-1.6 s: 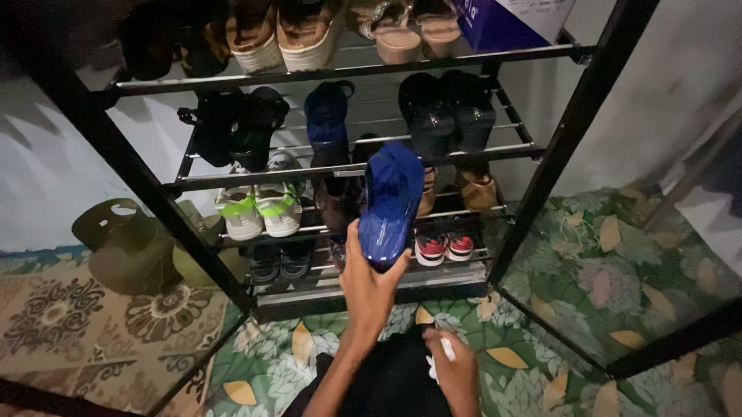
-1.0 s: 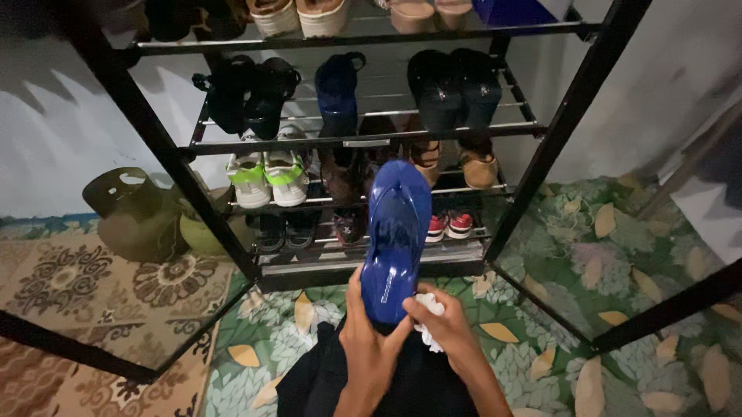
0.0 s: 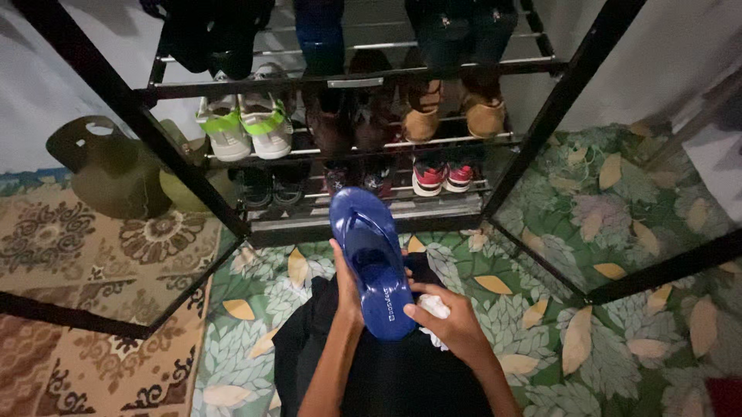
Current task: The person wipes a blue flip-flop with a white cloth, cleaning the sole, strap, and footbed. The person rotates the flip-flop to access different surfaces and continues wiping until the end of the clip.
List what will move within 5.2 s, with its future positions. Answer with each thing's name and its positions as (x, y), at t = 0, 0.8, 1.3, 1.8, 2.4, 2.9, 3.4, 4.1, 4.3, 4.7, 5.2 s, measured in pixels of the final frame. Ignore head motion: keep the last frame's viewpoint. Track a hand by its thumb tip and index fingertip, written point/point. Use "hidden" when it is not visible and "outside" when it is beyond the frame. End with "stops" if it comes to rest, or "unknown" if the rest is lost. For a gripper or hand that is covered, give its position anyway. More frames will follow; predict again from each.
blue flip-flop: (371, 262) (371, 263) (378, 261) (380, 257) (382, 255) (386, 259) (387, 261) (388, 262) (388, 261) (383, 259) (377, 257)
crumpled white cloth: (434, 317) (420, 301) (401, 291) (388, 292) (394, 286) (424, 296) (440, 289) (427, 300) (427, 297) (404, 290) (398, 289)
left hand: (327, 242)/(397, 247) (335, 249)/(374, 239) (344, 249)/(386, 244) (344, 252)/(383, 247) (350, 250)/(386, 249) (352, 250)/(389, 246) (352, 251)/(383, 250) (353, 249)/(393, 246) (354, 250)/(391, 245) (352, 250)/(390, 246) (347, 252)/(385, 248)
right hand: (407, 310)/(407, 291) (426, 293)/(418, 273) (400, 282)/(399, 272) (384, 296)/(380, 284) (399, 293)/(397, 275) (423, 271)/(418, 286) (426, 264)/(422, 289) (422, 315)/(426, 273) (424, 304)/(425, 279) (411, 306)/(401, 276) (378, 313)/(398, 279)

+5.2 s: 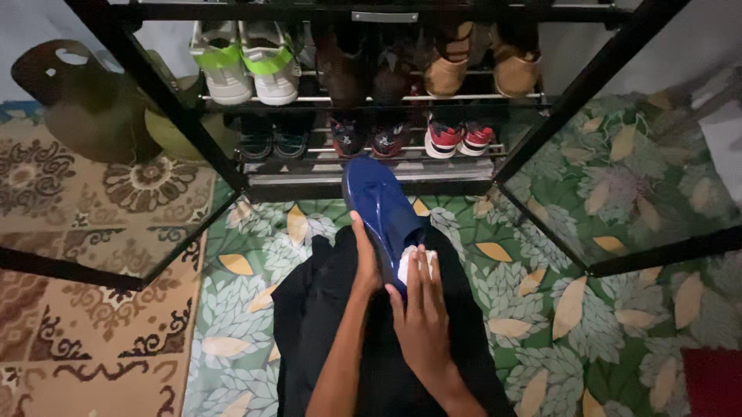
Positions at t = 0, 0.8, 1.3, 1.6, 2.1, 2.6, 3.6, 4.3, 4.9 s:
blue flip-flop: (383, 222) (387, 223) (389, 220) (389, 222) (391, 223) (391, 226) (393, 229) stops
crumpled white cloth: (414, 263) (414, 265) (421, 263) (426, 273) (429, 278) (423, 269) (424, 285) (433, 286) (422, 242)
left hand: (351, 216)/(391, 212) (355, 216)/(390, 212) (358, 214)/(391, 218) (360, 214)/(391, 221) (357, 216)/(388, 216) (358, 220)/(389, 218) (359, 221)/(389, 215) (363, 219)/(393, 214) (366, 221)/(396, 221)
right hand: (389, 288)/(415, 253) (398, 303)/(403, 262) (409, 300)/(409, 260) (408, 297)/(413, 269) (428, 290)/(421, 275) (421, 286)/(414, 267) (423, 297)/(415, 283) (430, 298)/(424, 281) (419, 256)/(413, 243)

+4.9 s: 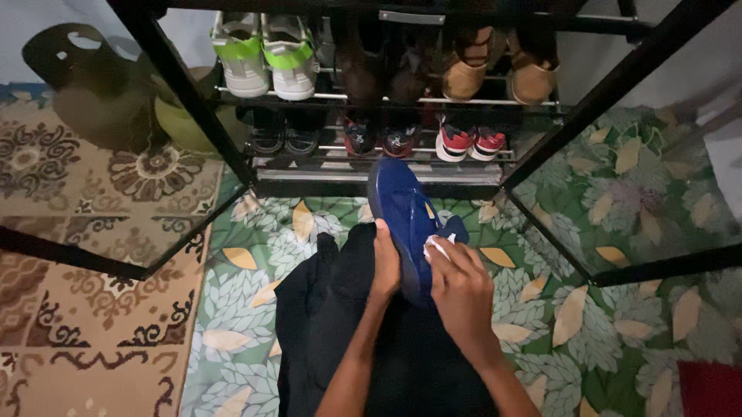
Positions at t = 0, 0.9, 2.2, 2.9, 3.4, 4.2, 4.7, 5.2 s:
blue flip-flop: (408, 229) (402, 227) (445, 302) (454, 285) (492, 249) (567, 307) (547, 261) (553, 259)
crumpled white cloth: (438, 246) (435, 258) (625, 291) (570, 305) (592, 210) (702, 235) (651, 258) (608, 293)
left hand: (378, 222)/(407, 223) (369, 219)/(402, 219) (389, 258)/(433, 255) (379, 243)/(440, 236) (445, 207)/(462, 238) (534, 313)/(520, 210) (553, 318)/(497, 188) (560, 339)/(497, 193)
right hand: (434, 260)/(429, 246) (431, 269)/(426, 259) (628, 304)/(635, 277) (560, 334)/(564, 314) (594, 242)/(589, 210) (673, 256)/(687, 229) (640, 259)/(681, 225) (574, 314)/(591, 288)

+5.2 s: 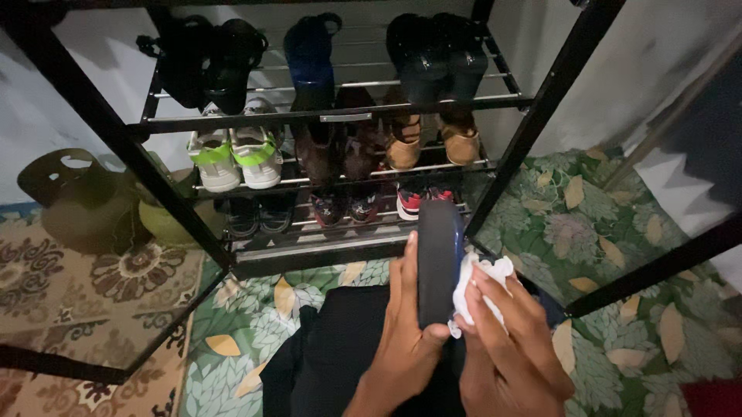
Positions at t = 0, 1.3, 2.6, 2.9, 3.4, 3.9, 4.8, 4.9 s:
blue flip-flop: (443, 272) (420, 274) (366, 266) (361, 263) (386, 281) (371, 285) (402, 309) (398, 308)
crumpled white cloth: (480, 290) (481, 308) (438, 306) (440, 318) (420, 275) (445, 327) (409, 305) (413, 310)
left hand: (440, 322)/(410, 233) (439, 335)/(372, 244) (320, 258)/(372, 245) (311, 262)/(364, 238) (343, 284)/(389, 259) (324, 281)/(377, 263) (353, 318)/(403, 296) (346, 312)/(402, 295)
right hand: (466, 310)/(465, 287) (466, 303)/(483, 265) (434, 325)/(432, 297) (440, 339)/(437, 320) (451, 310)/(449, 302) (447, 338)/(439, 331) (411, 306)/(397, 283) (413, 324)/(400, 304)

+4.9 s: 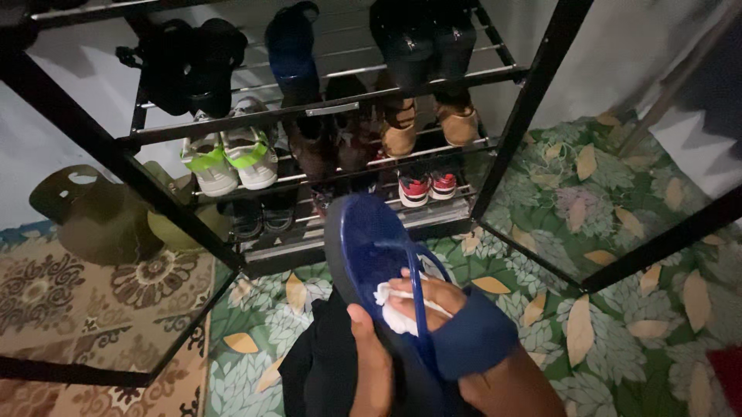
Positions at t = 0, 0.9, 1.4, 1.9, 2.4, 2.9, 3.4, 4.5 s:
blue flip-flop: (397, 301) (345, 262) (344, 266) (354, 265) (348, 262) (355, 260) (354, 267) (372, 273)
crumpled white cloth: (406, 306) (437, 329) (468, 312) (440, 308) (438, 308) (440, 322) (445, 341) (446, 322)
left hand: (343, 309)/(400, 287) (304, 277)/(337, 252) (288, 273)/(321, 245) (305, 280)/(344, 247) (309, 282)/(324, 238) (311, 280)/(344, 251) (302, 282)/(334, 247) (324, 284)/(371, 256)
right hand: (407, 320)/(392, 301) (430, 348)/(416, 303) (477, 311)/(469, 281) (466, 280)/(447, 275) (430, 305)/(432, 284) (438, 335)/(425, 287) (456, 331)/(438, 308) (456, 336)/(448, 297)

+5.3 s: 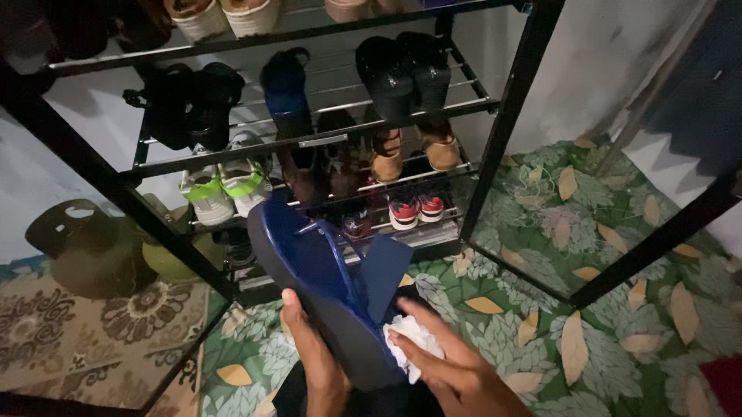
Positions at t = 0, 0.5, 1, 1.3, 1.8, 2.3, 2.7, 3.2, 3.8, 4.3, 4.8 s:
blue flip-flop: (332, 294) (352, 290) (362, 294) (376, 305) (385, 299) (377, 293) (366, 288) (357, 287) (360, 289) (356, 280) (352, 261)
crumpled white cloth: (412, 345) (420, 354) (422, 335) (431, 345) (440, 341) (443, 343) (439, 342) (424, 333) (422, 332) (415, 324) (407, 292)
left hand: (285, 295)/(320, 273) (306, 285)/(343, 266) (317, 299)/(361, 280) (327, 307)/(378, 281) (333, 290)/(387, 271) (325, 285)/(376, 265) (317, 287)/(374, 269) (309, 289)/(360, 271) (310, 287)/(363, 268) (306, 273)/(359, 257) (311, 256)/(345, 247)
right hand: (423, 365)/(392, 336) (435, 369)/(406, 334) (433, 336)/(427, 316) (444, 335)/(435, 322) (429, 359)/(432, 317) (432, 382)/(430, 327) (442, 359)/(422, 339) (433, 342)/(416, 321) (429, 348)/(412, 324) (422, 336)/(402, 314) (415, 300)/(399, 284)

